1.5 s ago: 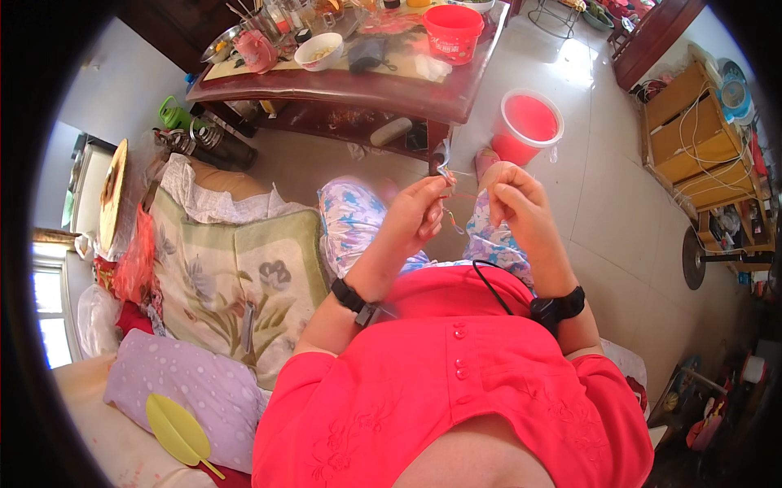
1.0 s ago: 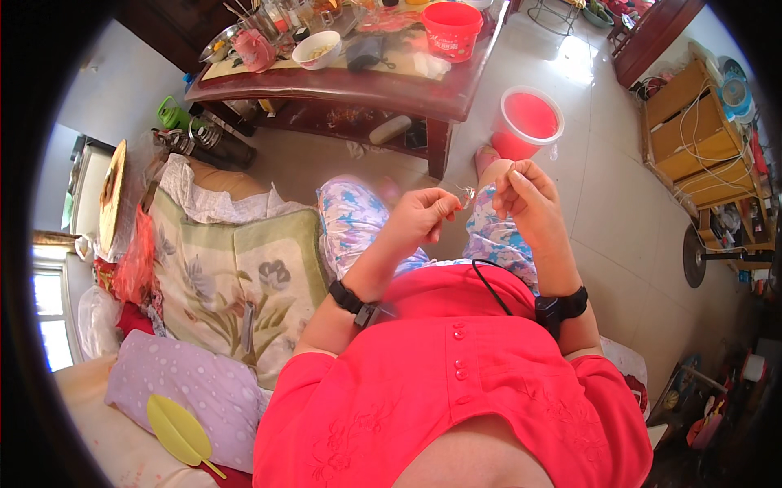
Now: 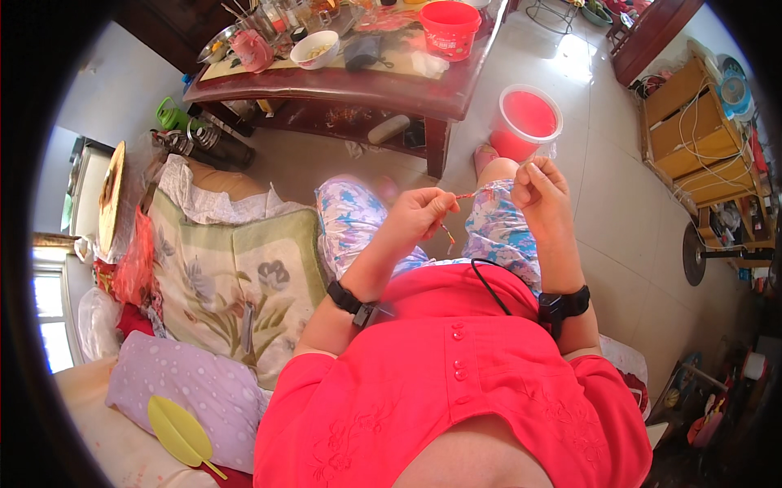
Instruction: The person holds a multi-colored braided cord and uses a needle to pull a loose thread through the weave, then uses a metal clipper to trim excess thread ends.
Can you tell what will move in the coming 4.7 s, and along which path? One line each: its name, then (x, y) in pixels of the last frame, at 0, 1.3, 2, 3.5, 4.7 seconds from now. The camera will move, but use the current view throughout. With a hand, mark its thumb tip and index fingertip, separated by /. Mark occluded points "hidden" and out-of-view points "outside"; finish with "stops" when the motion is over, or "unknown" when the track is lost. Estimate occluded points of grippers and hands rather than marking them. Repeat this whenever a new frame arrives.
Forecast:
left hand: (454, 204)/(455, 210) (444, 189)/(445, 205) (451, 198)/(451, 215) (456, 196)/(460, 199) (416, 180)/(403, 148)
right hand: (533, 166)/(531, 165) (546, 162)/(544, 158) (551, 164)/(550, 160) (477, 197)/(474, 204) (484, 194)/(481, 197)

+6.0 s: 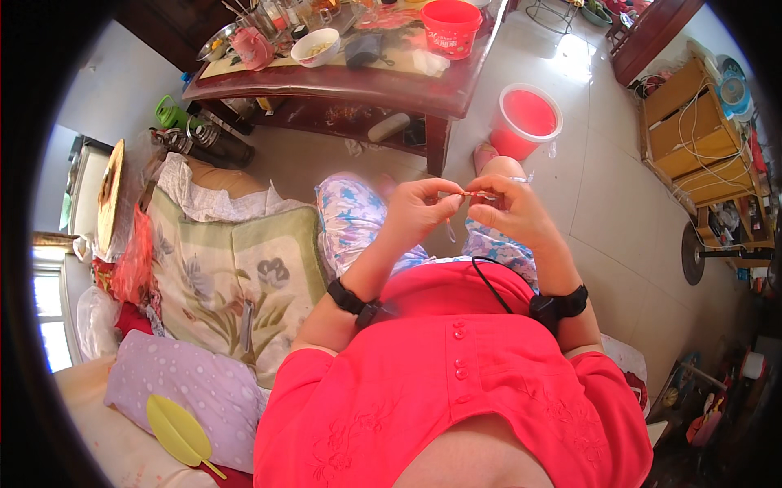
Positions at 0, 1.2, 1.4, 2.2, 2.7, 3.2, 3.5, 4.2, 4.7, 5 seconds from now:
multi-colored braided cord: (467, 194) (451, 182) (464, 190) (458, 191) (454, 192) (470, 197) (456, 189) (457, 193) (463, 202) (467, 197)
left hand: (458, 199)/(461, 196) (442, 188)/(446, 185) (451, 195)/(455, 191) (446, 198)/(452, 196) (443, 192)/(446, 191) (463, 204)/(464, 204) (447, 195)/(449, 195) (451, 200)/(453, 197) (461, 206)/(463, 204) (463, 205)/(462, 205)
right hand: (478, 205)/(475, 196) (555, 157)/(552, 149) (492, 182)/(488, 172) (518, 186)/(520, 179) (523, 175)/(523, 168) (487, 200)/(485, 189) (513, 184)/(513, 179) (474, 199)/(473, 192) (474, 204)/(470, 200) (484, 191)/(481, 183)

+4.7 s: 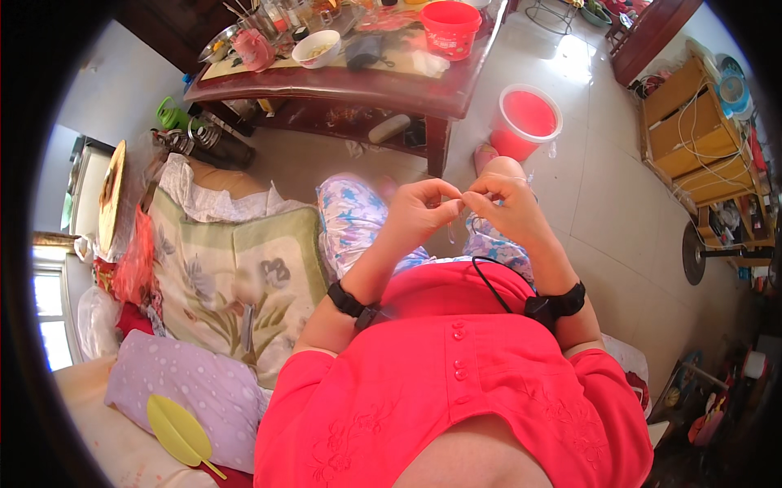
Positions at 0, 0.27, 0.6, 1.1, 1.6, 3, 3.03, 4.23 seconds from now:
multi-colored braided cord: (462, 201) (467, 197) (465, 186) (460, 191) (455, 192) (459, 195) stops
left hand: (460, 205)/(463, 203) (463, 204)/(461, 205) (442, 187)/(455, 197) (447, 197)/(452, 200) (447, 193)/(451, 193) (451, 200)/(450, 199) (449, 200)/(449, 199) (455, 200)/(456, 198)
right hand: (473, 203)/(469, 200) (483, 190)/(480, 182) (492, 186)/(489, 183) (528, 169)/(522, 164) (535, 163)/(531, 154) (479, 203)/(476, 198) (483, 202)/(480, 197) (473, 200)/(473, 192)

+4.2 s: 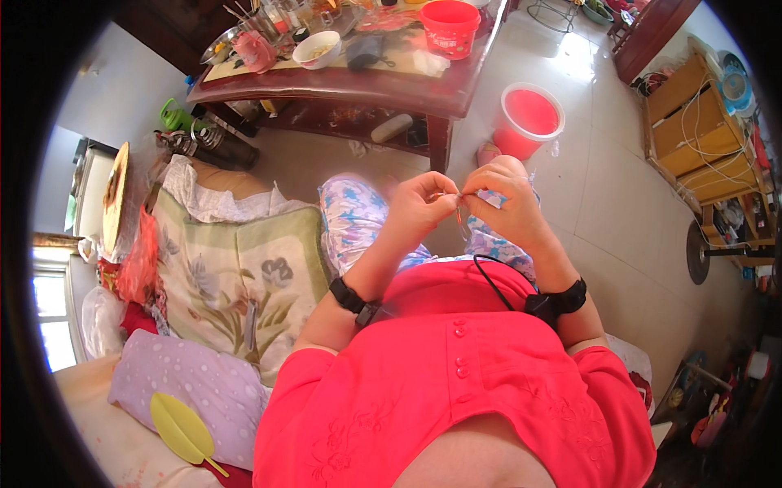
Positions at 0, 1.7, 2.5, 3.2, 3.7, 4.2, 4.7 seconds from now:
multi-colored braided cord: (461, 199) (459, 197) (463, 196) (458, 192) (459, 190) (455, 105) (390, 121)
left hand: (454, 199)/(456, 197) (456, 199)/(459, 198) (459, 203)/(457, 201) (441, 195)/(440, 194) (449, 188)/(450, 187) (428, 79)/(436, 77) (368, 129)/(370, 128)
right hand: (472, 199)/(472, 191) (471, 200)/(468, 195) (477, 192)/(479, 193) (476, 201)/(472, 199) (468, 194)/(464, 192) (466, 91)/(465, 95) (447, 101)/(449, 111)

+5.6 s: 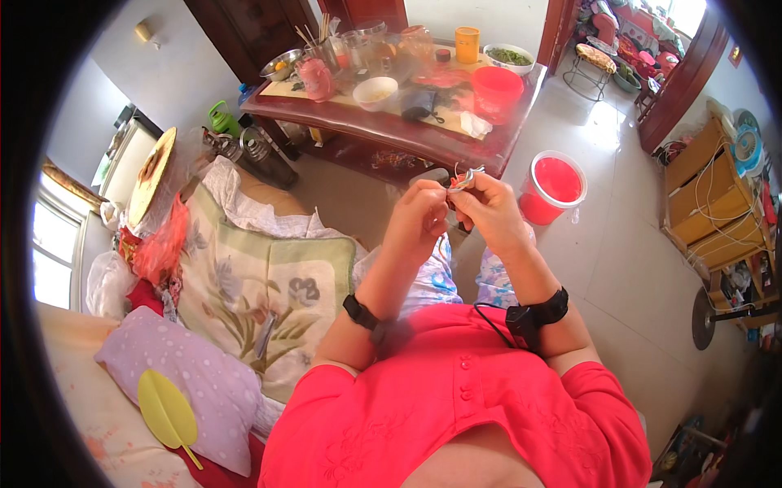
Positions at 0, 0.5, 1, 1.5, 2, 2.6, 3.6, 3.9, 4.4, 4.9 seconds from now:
multi-colored braided cord: (457, 184) (452, 188) (455, 192) (457, 193) (464, 206) (465, 190) (455, 195) (460, 192) (454, 198) (462, 197)
left hand: (440, 198)/(443, 195) (435, 196)/(434, 192) (450, 194)/(452, 191) (438, 204)/(444, 203) (456, 214)/(454, 209) (440, 192)/(436, 189) (441, 180)/(444, 187) (444, 183)/(451, 182) (446, 189)/(445, 186) (440, 186)/(447, 182)
right hand: (455, 194)/(452, 191) (472, 192)/(462, 189) (463, 204)/(460, 199) (541, 162)/(537, 160) (474, 197)/(475, 207) (480, 189)/(477, 199) (472, 205)/(476, 201) (475, 201)/(473, 192) (466, 206)/(467, 203) (473, 205)/(470, 202)

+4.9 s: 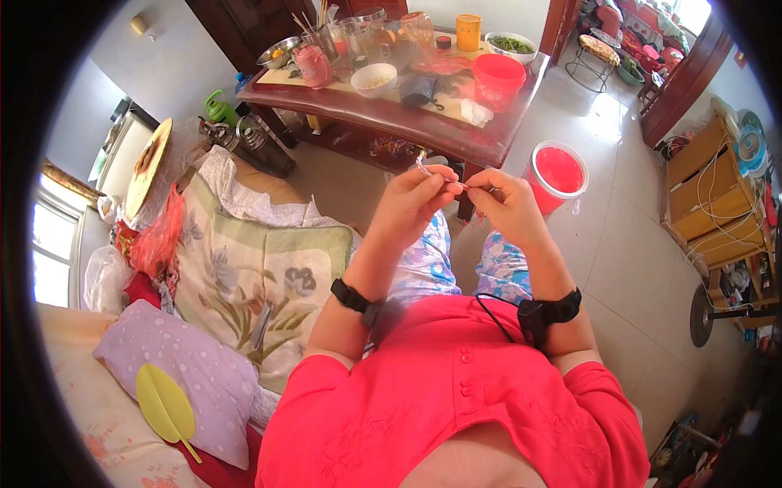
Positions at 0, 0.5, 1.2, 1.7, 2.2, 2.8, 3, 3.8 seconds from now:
left hand: (439, 174)/(447, 170) (443, 174)/(434, 182) (439, 178)/(439, 179) (452, 184)/(448, 180) (454, 184)/(443, 184) (465, 197)/(460, 202) (460, 195)/(459, 199) (452, 188)/(454, 190)

